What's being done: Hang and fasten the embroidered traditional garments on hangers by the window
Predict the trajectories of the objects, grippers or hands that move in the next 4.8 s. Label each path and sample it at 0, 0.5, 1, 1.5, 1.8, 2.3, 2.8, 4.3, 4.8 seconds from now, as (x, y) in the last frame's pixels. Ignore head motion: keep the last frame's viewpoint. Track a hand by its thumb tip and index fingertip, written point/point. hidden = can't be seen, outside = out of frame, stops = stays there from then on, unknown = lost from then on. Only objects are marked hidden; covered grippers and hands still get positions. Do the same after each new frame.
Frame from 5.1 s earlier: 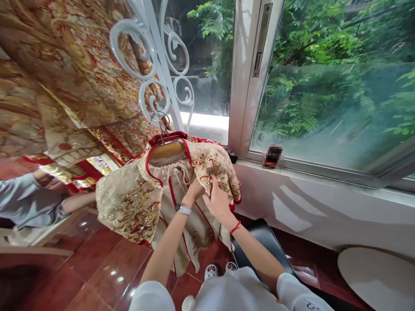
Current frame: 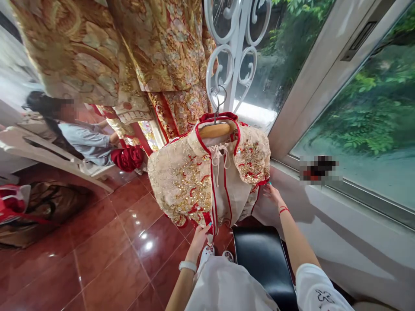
cream and gold embroidered jacket with red trim: (211, 173) (208, 173) (211, 173) (212, 173) (210, 169) (209, 188) (208, 175) stops
left hand: (211, 224)/(209, 225) (210, 227)/(209, 225) (209, 230)/(208, 228) (205, 229)/(200, 231) (192, 209)/(186, 206) (211, 210)/(211, 206) (208, 203)/(208, 198) (203, 242)/(201, 242) (208, 238)/(203, 237)
right hand: (266, 183)/(266, 186) (266, 192)/(268, 192) (262, 192)/(265, 194) (254, 188)/(265, 181) (253, 184)/(250, 183) (223, 209)/(218, 210) (220, 199)/(217, 199) (220, 231)/(220, 227) (216, 239)/(217, 235)

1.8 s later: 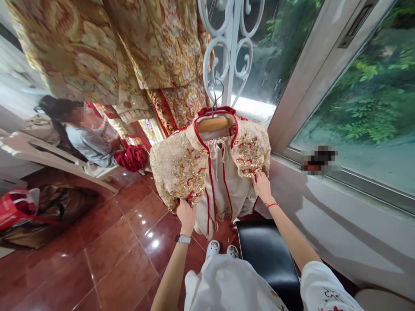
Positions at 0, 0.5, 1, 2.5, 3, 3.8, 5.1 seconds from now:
cream and gold embroidered jacket with red trim: (211, 164) (211, 182) (209, 171) (212, 169) (210, 168) stops
left hand: (195, 203)/(189, 201) (214, 203)/(213, 200) (210, 198)/(210, 193) (208, 235)/(205, 234) (212, 229)/(207, 229) (212, 229)/(210, 230) (215, 227)/(211, 237)
right hand: (254, 177)/(251, 177) (225, 202)/(221, 203) (222, 193)/(219, 193) (223, 223)/(223, 220) (219, 231)/(220, 227) (216, 231)/(217, 225) (215, 225)/(216, 221)

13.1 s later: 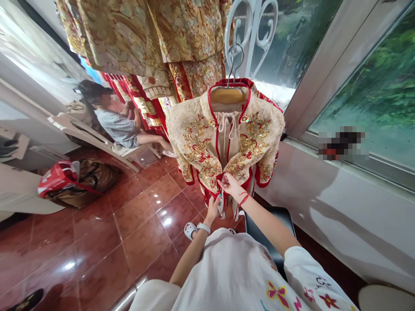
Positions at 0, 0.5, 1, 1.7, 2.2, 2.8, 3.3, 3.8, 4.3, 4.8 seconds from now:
right hand: (223, 173)/(225, 177) (244, 189)/(243, 190) (221, 180)/(220, 181) (221, 179)/(222, 181) (225, 181)/(227, 188) (225, 169)/(228, 178) (222, 146)/(226, 155) unknown

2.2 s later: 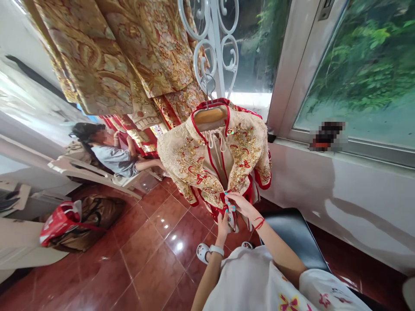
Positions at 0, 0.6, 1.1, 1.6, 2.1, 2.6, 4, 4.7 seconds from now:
right hand: (223, 195)/(227, 201) (220, 183)/(226, 191) (213, 162)/(218, 169) unknown

